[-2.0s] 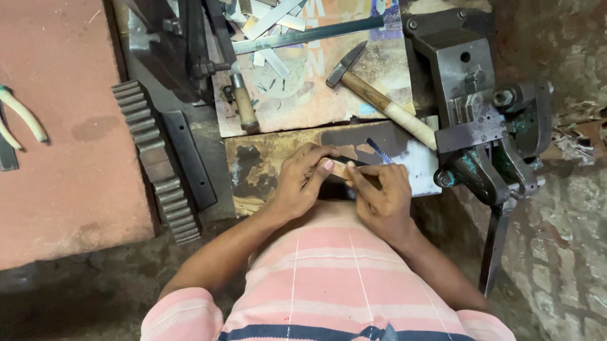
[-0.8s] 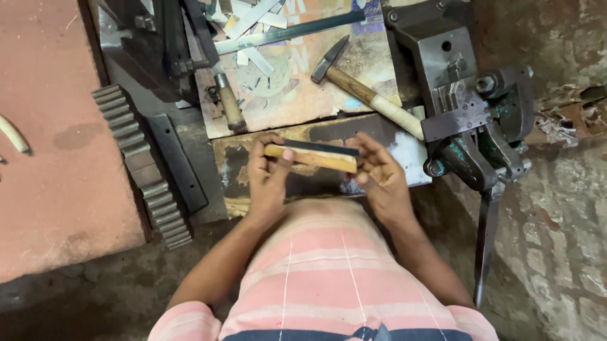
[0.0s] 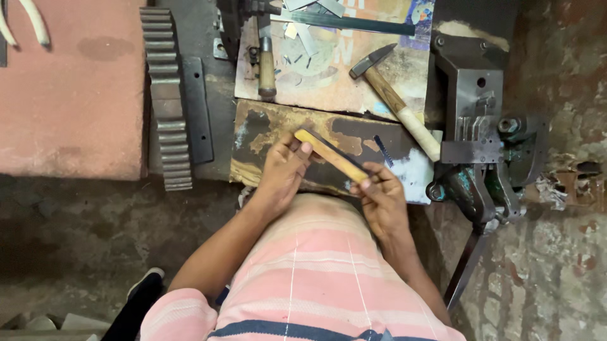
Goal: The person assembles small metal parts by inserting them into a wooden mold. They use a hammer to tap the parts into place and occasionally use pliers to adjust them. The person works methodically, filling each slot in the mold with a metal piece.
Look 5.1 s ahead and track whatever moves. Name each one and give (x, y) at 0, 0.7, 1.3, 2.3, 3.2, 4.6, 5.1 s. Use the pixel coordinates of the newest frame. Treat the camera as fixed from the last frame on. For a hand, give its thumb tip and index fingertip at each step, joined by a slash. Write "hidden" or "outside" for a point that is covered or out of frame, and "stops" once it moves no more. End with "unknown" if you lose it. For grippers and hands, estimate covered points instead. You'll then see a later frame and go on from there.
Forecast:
wooden-handled hammer: (391, 99) (384, 66) (337, 144) (420, 110) stops
narrow wooden mold piece: (331, 157) (296, 157) (303, 157) (343, 144) (369, 163) (357, 168) (339, 139)
bent blue steel strip: (337, 152) (302, 155) (310, 159) (336, 144) (373, 153) (358, 160) (341, 135)
thin dark blue marking tool: (382, 150) (382, 150) (382, 150) (382, 150) (382, 150) (382, 150) (414, 148)
left hand: (309, 144)/(312, 123) (305, 150)/(315, 162) (318, 169)/(319, 170) (342, 164)/(332, 138) (368, 147)/(367, 126) (361, 166)/(380, 163) (361, 155)/(367, 136)
right hand: (362, 178)/(362, 163) (374, 74)/(386, 65) (335, 151)/(334, 134) (352, 160)/(343, 155) (391, 177)/(378, 176) (384, 170)/(380, 164) (393, 156)/(393, 153)

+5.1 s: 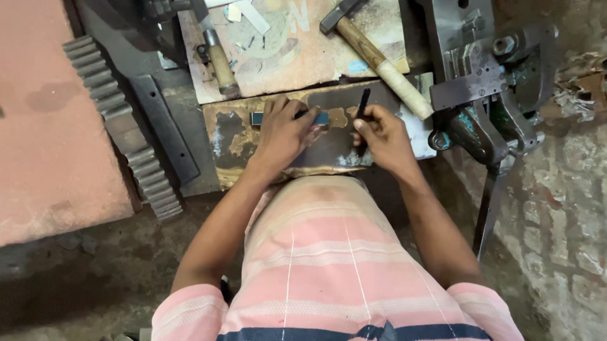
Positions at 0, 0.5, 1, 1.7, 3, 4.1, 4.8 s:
wooden-handled hammer: (372, 55) (372, 55) (372, 55) (353, 37) (340, 77) (383, 88) (383, 88)
narrow wooden mold piece: (289, 124) (289, 124) (290, 124) (301, 125) (295, 121) (325, 151) (316, 105)
bent blue steel strip: (289, 118) (285, 118) (285, 117) (286, 119) (276, 116) (324, 133) (312, 99)
thin dark blue marking tool: (361, 109) (333, 100) (365, 70) (337, 122) stops
left hand: (319, 132)/(318, 110) (318, 130)/(318, 110) (319, 131)/(316, 110) (314, 156)/(310, 126) (304, 157)/(308, 126) (324, 161)/(322, 149) (316, 106)/(315, 105)
right hand: (354, 122)/(355, 118) (325, 113)/(329, 106) (356, 75)/(363, 71) (333, 29)/(343, 20) (319, 84)/(316, 71) (350, 128)/(334, 119) (321, 140)/(328, 111)

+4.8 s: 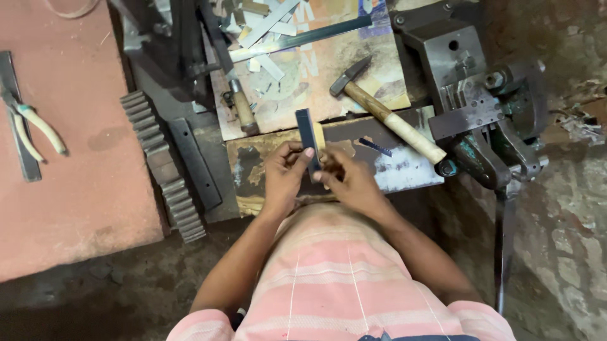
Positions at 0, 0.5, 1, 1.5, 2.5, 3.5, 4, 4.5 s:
narrow wooden mold piece: (320, 144) (308, 160) stops
bent blue steel strip: (308, 142) (370, 100) (447, 83) (440, 75) (439, 71) (436, 57) (325, 151) (248, 146)
left hand: (311, 148)/(311, 147) (379, 103)/(376, 96) (450, 91)/(454, 80) (443, 84)/(448, 84) (442, 83)/(442, 84) (442, 75)/(452, 70) (308, 172)/(308, 149) (231, 160)/(232, 153)
right hand: (319, 177)/(325, 151) (468, 223)/(466, 217) (466, 331)/outside (445, 303)/(460, 317) (446, 289)/(456, 302) (457, 278)/(473, 279) (353, 139)/(346, 129) (294, 131)/(303, 102)

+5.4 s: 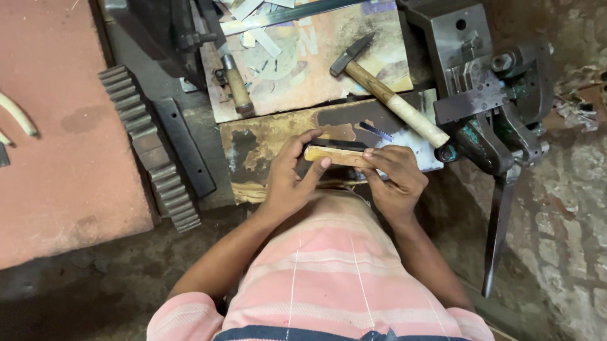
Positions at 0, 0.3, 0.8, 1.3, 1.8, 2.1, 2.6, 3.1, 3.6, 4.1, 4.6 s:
wooden-handled hammer: (387, 96) (387, 96) (387, 96) (387, 96) (387, 96) (387, 96) (387, 96) (387, 96) (378, 100) (304, 104) (207, 127)
narrow wooden mold piece: (341, 157) (339, 154) (327, 153) (343, 173) (353, 184) (345, 174) (351, 165) (344, 162) (219, 156) (152, 153) (148, 159)
bent blue steel strip: (339, 145) (338, 143) (333, 139) (350, 160) (351, 172) (349, 162) (357, 155) (346, 149) (206, 152) (117, 155) (106, 164)
left hand: (327, 160)/(318, 132) (327, 154)/(320, 130) (310, 153)/(299, 145) (347, 182)/(340, 159) (361, 191)/(351, 171) (349, 198)/(346, 152) (324, 175)/(329, 158) (337, 167)/(346, 152) (205, 180)/(200, 159) (129, 170)/(120, 154) (118, 177)/(109, 161)
right hand: (360, 164)/(369, 154) (357, 166)/(365, 151) (363, 156)/(376, 122) (370, 174)/(369, 140) (361, 187)/(354, 157) (371, 173)/(369, 151) (386, 158)/(384, 140) (361, 149)/(355, 140) (339, 100)/(345, 69) (257, 133)/(272, 115) (170, 153)/(166, 139)

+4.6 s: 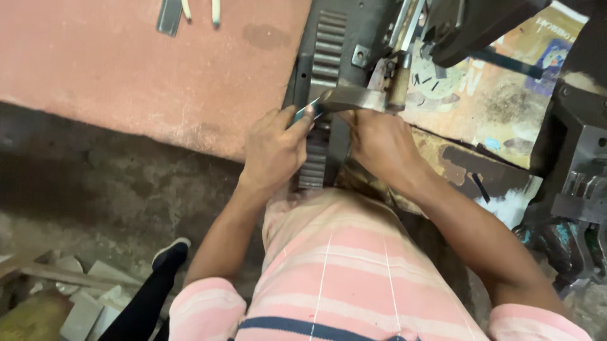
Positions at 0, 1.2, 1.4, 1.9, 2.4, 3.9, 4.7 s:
wooden-handled hammer: (362, 114) (514, 181) (514, 181) (514, 181) (514, 181) (514, 181) (505, 199)
narrow wooden mold piece: (302, 117) (488, 235) (498, 241) (556, 245) (595, 173) (606, 199) (449, 181)
bent blue steel strip: (303, 112) (504, 211) (514, 216) (553, 234) (600, 171) (599, 205) (453, 179)
left hand: (305, 129)/(310, 111) (512, 229)/(519, 215) (522, 237)/(527, 224) (547, 243)/(560, 232) (590, 193)/(604, 196) (584, 208)/(606, 203) (459, 193)/(468, 177)
right hand: (360, 130)/(363, 116) (512, 211)/(499, 204) (515, 222)/(502, 210) (555, 259)/(560, 240) outside (509, 336)/(525, 340) (489, 203)/(513, 192)

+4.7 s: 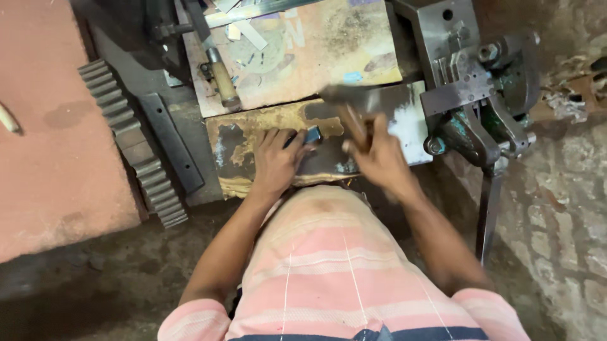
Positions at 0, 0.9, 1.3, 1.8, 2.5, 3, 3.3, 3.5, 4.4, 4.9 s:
wooden-handled hammer: (358, 131) (384, 153) (333, 174) (337, 170) (401, 139) (401, 139) (401, 139) (401, 139) (401, 139) (391, 130)
narrow wooden mold piece: (294, 143) (290, 124) (293, 122) (291, 133) (311, 144) (306, 146) (305, 146) (299, 156) (256, 179) (104, 192)
bent blue steel strip: (297, 139) (290, 128) (295, 125) (292, 137) (312, 148) (306, 151) (305, 151) (299, 151) (256, 171) (102, 189)
left hand: (313, 148)/(308, 129) (284, 146)/(273, 127) (283, 143)/(275, 131) (276, 150)/(274, 136) (313, 152)/(315, 141) (296, 155)/(293, 138) (291, 155)/(284, 138) (293, 167)/(286, 149) (259, 183)/(267, 156) (123, 184)/(113, 155)
right hand: (345, 143)/(365, 119) (367, 156)/(388, 149) (324, 174)/(334, 180) (326, 176)/(337, 169) (335, 160)/(339, 131) (329, 151)/(335, 137) (332, 149)/(339, 137) (339, 156)/(339, 142) (308, 166)/(311, 137) (378, 124)/(387, 115)

